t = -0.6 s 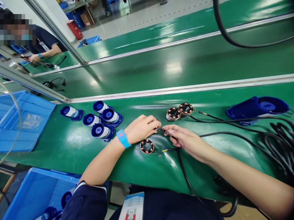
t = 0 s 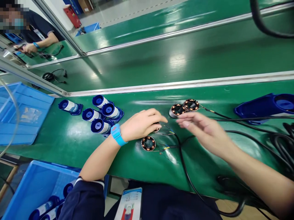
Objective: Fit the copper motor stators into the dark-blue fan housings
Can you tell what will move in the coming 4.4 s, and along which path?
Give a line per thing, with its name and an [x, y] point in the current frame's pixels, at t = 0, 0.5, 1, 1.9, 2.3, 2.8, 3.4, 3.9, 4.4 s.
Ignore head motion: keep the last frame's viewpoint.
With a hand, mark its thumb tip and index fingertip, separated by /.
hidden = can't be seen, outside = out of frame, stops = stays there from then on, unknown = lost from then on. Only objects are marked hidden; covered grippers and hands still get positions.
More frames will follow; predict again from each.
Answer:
copper stator with black cable: [176, 111] [163, 114] [163, 112] [158, 114] stops
copper stator with black cable: [191, 106] [191, 106] [191, 106] [191, 106] [188, 106] [185, 108] [177, 107] [177, 107] [191, 96]
dark-blue fan housing: [112, 112] [112, 112] [112, 112] [112, 112] [112, 112] [112, 112] [112, 112] [125, 110] [159, 97]
left hand: [163, 127]/[169, 124] [168, 118]/[168, 115] [163, 117]/[165, 118] [171, 115]/[174, 112] [191, 109]/[194, 108] [187, 109]/[189, 109] [121, 111]/[113, 96] [127, 113]/[124, 97] [161, 108]/[161, 89]
right hand: [183, 121]/[178, 117] [189, 114]/[182, 111] [174, 113]/[171, 119] [192, 114]/[190, 108] [205, 101]/[197, 111] [201, 103]/[196, 110] [246, 91]/[223, 97] [211, 109]/[208, 98] [193, 103]/[189, 98]

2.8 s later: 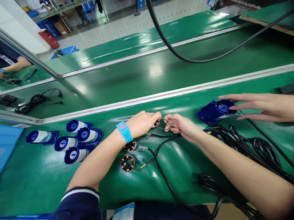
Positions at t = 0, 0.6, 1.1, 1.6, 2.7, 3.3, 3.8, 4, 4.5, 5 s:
copper stator with black cable: [135, 133] [135, 133] [135, 133] [135, 133] [135, 133] [135, 133] [135, 126] [139, 117] [143, 124] [147, 120]
copper stator with black cable: [156, 122] [150, 121] [150, 121] [155, 113] [164, 119] [176, 102] [177, 99] stops
dark-blue fan housing: [89, 136] [89, 136] [102, 132] [133, 115] [160, 123] [174, 108] [175, 104] stops
dark-blue fan housing: [77, 126] [77, 126] [77, 126] [77, 126] [77, 126] [81, 131] [119, 128] [136, 130] [142, 130] [147, 128]
left hand: [156, 124]/[158, 123] [97, 135]/[88, 121] [104, 135]/[100, 120] [137, 124]/[133, 107] [140, 131]/[139, 112] [80, 133]/[77, 119] [128, 132]/[122, 115] [144, 136]/[138, 111] [153, 136]/[145, 117] [158, 129]/[149, 112]
right hand: [166, 116]/[165, 122] [191, 106]/[181, 109] [172, 122]/[171, 112] [156, 120]/[154, 115] [160, 123]/[162, 110] [168, 108]/[173, 97] [140, 131]/[136, 128] [148, 125]/[142, 120] [152, 133]/[146, 119] [160, 120]/[157, 120]

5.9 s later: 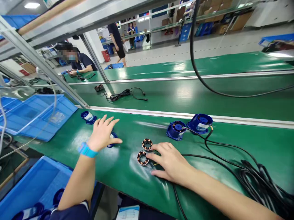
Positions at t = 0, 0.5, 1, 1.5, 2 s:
copper stator with black cable: [143, 158] [153, 126] [153, 131] [150, 121] [151, 125]
dark-blue fan housing: [111, 139] [133, 131] [151, 133] [149, 123] [149, 129]
left hand: [122, 140]/[119, 120] [138, 138]/[136, 124] [156, 143]/[155, 127] [156, 132]/[151, 117] [142, 133]/[135, 110]
right hand: [151, 170]/[147, 157] [160, 133]/[156, 128] [156, 139]/[154, 125] [159, 126]/[160, 126] [155, 150]/[157, 139]

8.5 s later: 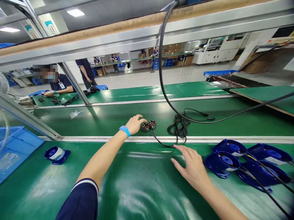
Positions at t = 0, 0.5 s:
left hand: [142, 128]/[148, 124] [151, 127]/[151, 124]
right hand: [174, 159]/[175, 148] [169, 142]/[172, 145]

